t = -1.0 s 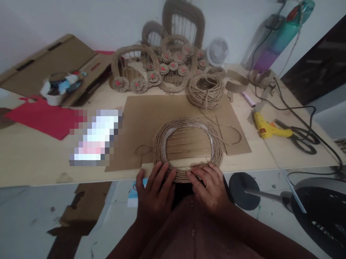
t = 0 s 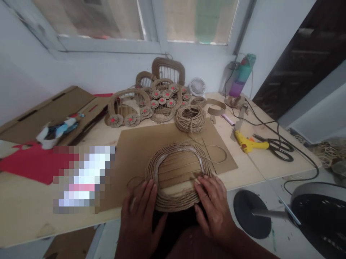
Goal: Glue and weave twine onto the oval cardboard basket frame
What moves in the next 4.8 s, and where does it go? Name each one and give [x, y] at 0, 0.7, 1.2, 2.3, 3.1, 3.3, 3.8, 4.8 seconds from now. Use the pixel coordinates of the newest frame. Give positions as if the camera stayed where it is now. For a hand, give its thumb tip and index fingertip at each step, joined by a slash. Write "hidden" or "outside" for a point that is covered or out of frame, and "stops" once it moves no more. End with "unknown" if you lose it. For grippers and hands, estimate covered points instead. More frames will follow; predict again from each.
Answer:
left hand: [161, 208]/[157, 187] [154, 190]/[153, 167] [159, 175]/[163, 157] [130, 188]/[130, 193] [157, 195]/[159, 193] [175, 202]/[178, 194] [211, 201]/[215, 189] [187, 149]/[190, 143]
right hand: [200, 207]/[194, 187] [203, 177]/[202, 160] [202, 163]/[197, 153] [221, 163]/[217, 158] [218, 167]/[214, 162] [217, 167]/[213, 164] [217, 169]/[213, 166] [243, 164]/[240, 159]

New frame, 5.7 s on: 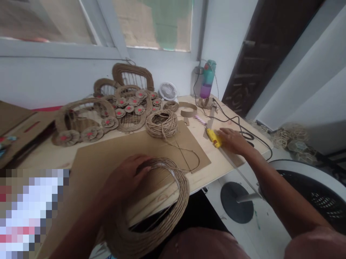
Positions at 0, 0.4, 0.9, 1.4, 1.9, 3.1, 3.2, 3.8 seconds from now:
yellow hot glue gun: [214, 138] [217, 138] [200, 155] [167, 161] hidden [201, 140] [221, 128] [214, 148]
left hand: [149, 167]/[152, 161] [140, 168]/[147, 162] [142, 171]/[149, 161] [144, 171]/[150, 161] stops
right hand: [223, 141]/[215, 133] [224, 142]/[219, 137] [199, 165]/[195, 163] [169, 168]/[172, 169] unknown

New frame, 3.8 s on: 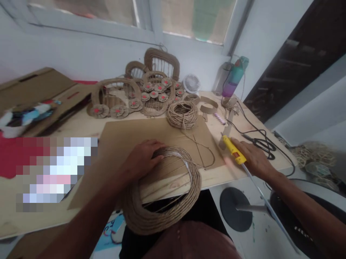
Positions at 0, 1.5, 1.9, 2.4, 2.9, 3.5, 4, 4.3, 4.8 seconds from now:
yellow hot glue gun: [234, 150] [185, 150] [179, 150] [198, 139] [252, 125] [233, 142] [233, 140] [236, 143] [236, 143]
right hand: [236, 154]/[229, 138] [181, 158]/[177, 146] [175, 158]/[172, 148] [188, 148]/[186, 129] [241, 131]/[256, 112] [234, 142]/[228, 130] [233, 142]/[224, 131] [178, 155]/[174, 147] [180, 158]/[176, 144]

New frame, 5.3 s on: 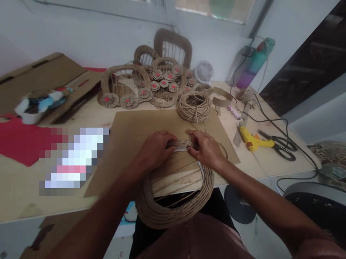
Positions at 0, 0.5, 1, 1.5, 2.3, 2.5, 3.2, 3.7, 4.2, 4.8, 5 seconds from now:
left hand: [173, 148]/[176, 144] [156, 146]/[162, 140] [171, 149]/[173, 141] [179, 147]/[178, 141] [183, 150]/[186, 144] [183, 150]/[186, 145] [184, 147]/[186, 143] [185, 149]/[189, 146] [188, 149]/[190, 146] stops
right hand: [190, 148]/[187, 134] [199, 146]/[196, 135] [199, 152]/[194, 142] [205, 156]/[201, 147] [205, 156]/[200, 149] [205, 156]/[200, 149] [204, 156]/[200, 149] [205, 156]/[200, 149] [210, 163]/[206, 158] [207, 171]/[202, 167] [207, 174]/[200, 170]

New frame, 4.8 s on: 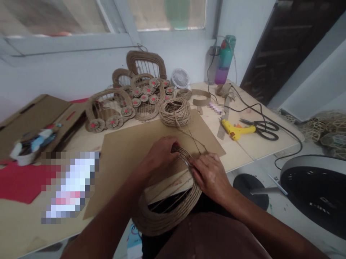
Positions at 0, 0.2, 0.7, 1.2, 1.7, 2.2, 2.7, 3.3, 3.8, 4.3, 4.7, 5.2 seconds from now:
oval twine-wrapped basket frame: [167, 187] [167, 187] [166, 192] [174, 194] [173, 197] [174, 195] [174, 195] [175, 196] [170, 189] [172, 186] stops
left hand: [176, 154]/[178, 150] [175, 154]/[178, 150] [176, 155]/[177, 151] [173, 157]/[173, 154] [174, 157]/[175, 155] [173, 157]/[173, 155] [175, 157]/[175, 155] [175, 159]/[176, 155] [167, 155]/[166, 153] [164, 153]/[163, 150] [164, 153]/[165, 151] [168, 152]/[168, 150]
right hand: [193, 168]/[188, 166] [193, 171]/[187, 169] [194, 179]/[189, 167] [196, 163]/[192, 157] [199, 168]/[194, 166] [202, 167]/[196, 164] [201, 167]/[196, 164] [202, 170]/[196, 163] [193, 164]/[186, 158] [182, 158]/[178, 153] stops

